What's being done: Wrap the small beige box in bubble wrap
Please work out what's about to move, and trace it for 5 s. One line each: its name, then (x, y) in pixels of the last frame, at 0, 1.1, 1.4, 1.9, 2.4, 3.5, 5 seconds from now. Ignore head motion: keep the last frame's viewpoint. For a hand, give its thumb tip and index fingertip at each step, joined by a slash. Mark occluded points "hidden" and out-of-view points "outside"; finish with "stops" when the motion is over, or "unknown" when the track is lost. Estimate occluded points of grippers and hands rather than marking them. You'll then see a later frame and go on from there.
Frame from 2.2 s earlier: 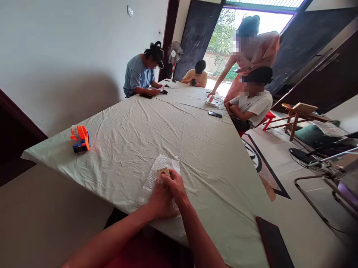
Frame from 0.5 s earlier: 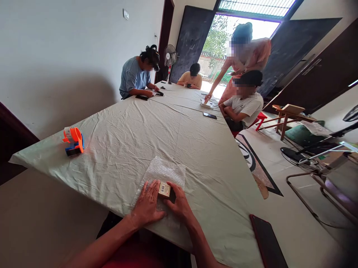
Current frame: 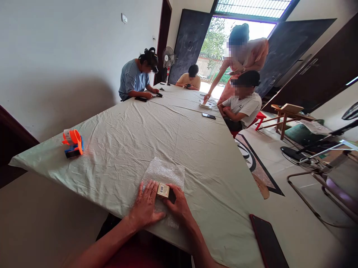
left hand: (164, 213)/(159, 184) (164, 213)/(155, 184) (164, 213)/(156, 184) (149, 217)/(152, 190) (141, 213)/(147, 214) (147, 218)/(158, 208) (152, 202)/(155, 204)

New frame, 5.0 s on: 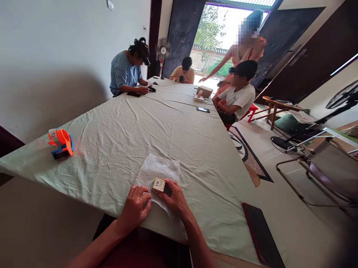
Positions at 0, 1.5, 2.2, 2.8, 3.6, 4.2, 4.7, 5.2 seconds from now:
clear bubble wrap sheet: (157, 181) (155, 181) (156, 182) (159, 176) (160, 173) (159, 176) (159, 180) (160, 181)
left hand: (148, 198)/(151, 200) (146, 201)/(151, 203) (149, 199)/(152, 201) (157, 190)/(157, 193) (157, 184)/(158, 186) stops
right hand: (161, 194)/(160, 181) (160, 193)/(160, 181) (160, 191)/(160, 181) (163, 194)/(161, 179) (169, 191)/(167, 177) (166, 185)/(169, 189) (166, 185)/(168, 188) (168, 186)/(169, 182)

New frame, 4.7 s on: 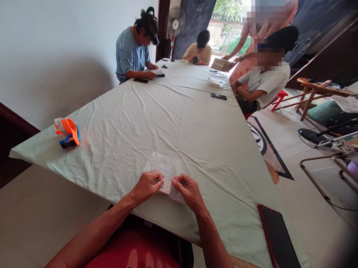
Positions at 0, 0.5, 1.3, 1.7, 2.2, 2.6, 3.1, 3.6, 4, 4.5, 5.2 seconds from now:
clear bubble wrap sheet: (165, 175) (166, 176) (164, 172) (163, 171) (162, 170) (162, 169) (162, 169) (158, 170) (157, 171) (160, 172) (163, 169)
left hand: (162, 181)/(162, 184) (163, 180)/(162, 182) (163, 180)/(163, 183) (163, 181)/(163, 183) (162, 180)/(163, 182) (163, 180)/(163, 181) (163, 179)/(164, 180) (147, 175)/(148, 174) (145, 176)/(139, 166) (148, 179)/(144, 181) (153, 176)/(154, 175)
right hand: (173, 180)/(175, 184) (175, 181)/(176, 177) (175, 185)/(169, 184) (175, 186)/(168, 185) (165, 195)/(165, 180) (166, 190)/(162, 182) (165, 190)/(162, 184) (164, 189)/(162, 184) (164, 189)/(161, 182) (163, 189)/(161, 182) (164, 186)/(159, 186)

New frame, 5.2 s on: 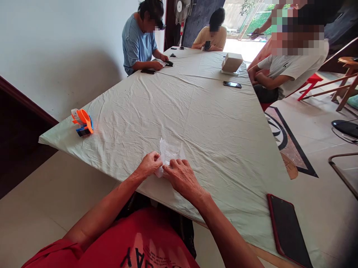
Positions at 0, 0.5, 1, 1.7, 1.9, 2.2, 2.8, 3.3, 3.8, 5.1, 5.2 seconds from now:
clear bubble wrap sheet: (169, 156) (171, 157) (177, 161) (175, 162) (175, 161) (175, 162) (172, 160) stops
left hand: (160, 163)/(161, 161) (167, 165)/(168, 164) (170, 171)/(173, 170) (171, 172)/(175, 170) (174, 174)/(175, 170) (174, 175)/(174, 171) (174, 173)/(174, 171) (168, 175)/(172, 164) (170, 173)/(173, 165) (172, 176)/(180, 171) (173, 175)/(178, 170)
right hand: (170, 171)/(166, 171) (168, 172)/(167, 166) (181, 175)/(181, 164) (180, 173)/(181, 166) (182, 171)/(180, 169) (182, 171)/(181, 174) (176, 168)/(173, 170) (173, 178)/(171, 166) (177, 181)/(173, 163) (174, 161)/(180, 164) (174, 161)/(179, 164)

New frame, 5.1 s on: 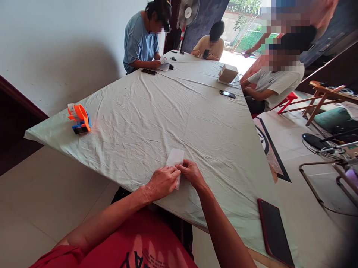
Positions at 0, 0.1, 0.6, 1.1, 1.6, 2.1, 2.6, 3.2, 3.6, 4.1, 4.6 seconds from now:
clear bubble wrap sheet: (175, 163) (175, 163) (177, 165) (176, 171) (174, 178) (172, 181) (172, 179) stops
left hand: (174, 180)/(181, 175) (174, 179)/(180, 175) (173, 178)/(179, 173) (172, 177)/(171, 158) (172, 177)/(169, 175) (164, 185)/(170, 178) (171, 178)/(168, 175) (173, 185)/(173, 165) (172, 181)/(171, 161) (172, 178)/(171, 159) (173, 178)/(173, 159)
right hand: (175, 165)/(181, 168) (176, 165)/(181, 168) (177, 164)/(177, 164) (177, 172)/(174, 173) (178, 180)/(173, 173) (176, 187)/(173, 173) (175, 176)/(173, 183) (175, 174)/(173, 175) (176, 171)/(172, 171) (175, 169)/(172, 169) (176, 167)/(173, 167)

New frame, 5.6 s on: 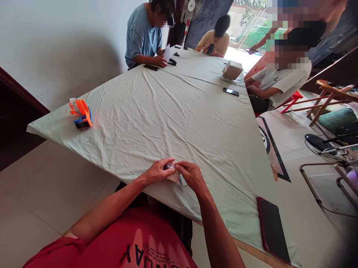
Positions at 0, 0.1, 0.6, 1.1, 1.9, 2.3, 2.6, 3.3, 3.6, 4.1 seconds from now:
left hand: (175, 170)/(176, 160) (174, 170)/(176, 161) (175, 169)/(177, 164) (176, 168)/(179, 165) (175, 168)/(178, 166) (175, 167)/(177, 167) (174, 165)/(177, 165) (173, 162)/(176, 161) (166, 163)/(167, 157) (169, 174)/(167, 158)
right hand: (176, 165)/(171, 166) (176, 165)/(171, 167) (177, 166)/(173, 167) (177, 165)/(175, 169) (179, 163)/(178, 168) (179, 165)/(176, 169) (177, 165)/(175, 169) (184, 165)/(179, 165) (183, 176)/(184, 166) (173, 178)/(183, 160)

